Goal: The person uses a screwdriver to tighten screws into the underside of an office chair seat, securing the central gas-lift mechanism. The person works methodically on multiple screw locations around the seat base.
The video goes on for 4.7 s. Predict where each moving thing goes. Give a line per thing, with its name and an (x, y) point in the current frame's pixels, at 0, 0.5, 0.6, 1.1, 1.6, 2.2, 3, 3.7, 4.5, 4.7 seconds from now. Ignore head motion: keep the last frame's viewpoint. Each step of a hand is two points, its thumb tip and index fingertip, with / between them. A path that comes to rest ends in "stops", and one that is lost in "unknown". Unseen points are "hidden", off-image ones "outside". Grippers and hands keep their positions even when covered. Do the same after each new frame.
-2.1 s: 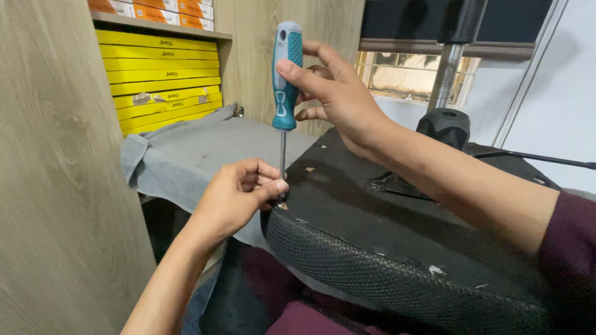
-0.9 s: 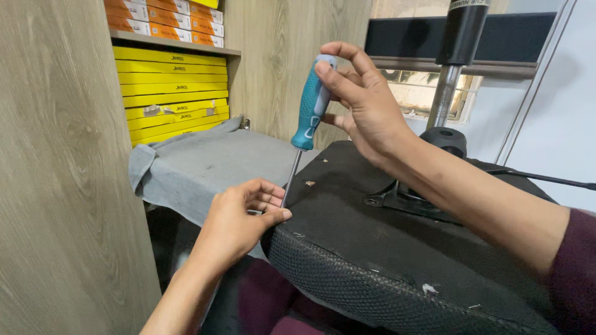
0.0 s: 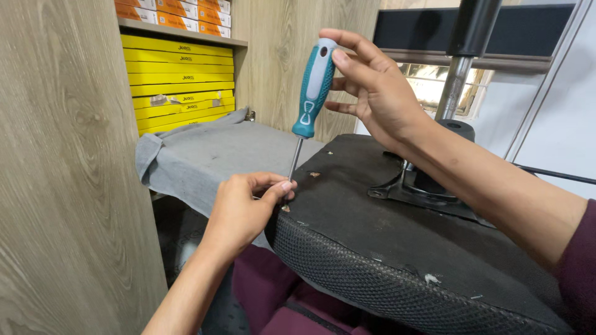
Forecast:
left hand: (287, 185)/(290, 185) (291, 185)/(290, 181) (289, 177)/(298, 172) (298, 184)/(291, 183) (292, 179)/(298, 180) (299, 185)/(289, 182) (288, 206)/(280, 187) stops
right hand: (334, 55)/(319, 39) (336, 53)/(324, 38) (340, 53)/(322, 37) (341, 47)/(325, 41) (343, 50)/(327, 44) (342, 57)/(329, 42) (335, 50)/(326, 35) (333, 57)/(330, 43) (341, 58)/(330, 46) (340, 54)/(334, 47)

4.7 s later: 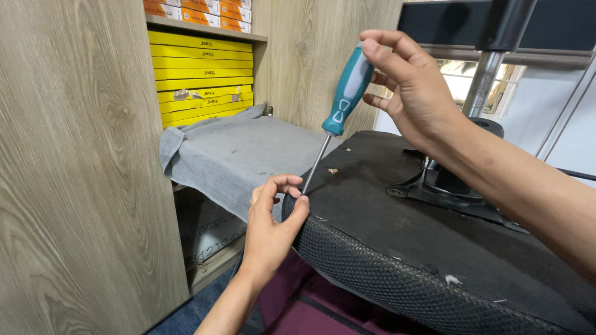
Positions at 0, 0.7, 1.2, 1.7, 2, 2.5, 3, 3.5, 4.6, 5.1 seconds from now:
right hand: (370, 50)/(362, 43) (371, 52)/(354, 38) (372, 49)/(359, 36) (378, 50)/(359, 31) (370, 53)/(364, 27) (371, 50)/(366, 30) (372, 52)/(358, 34) (380, 47)/(362, 39) (372, 49)/(359, 32) (378, 54)/(368, 33)

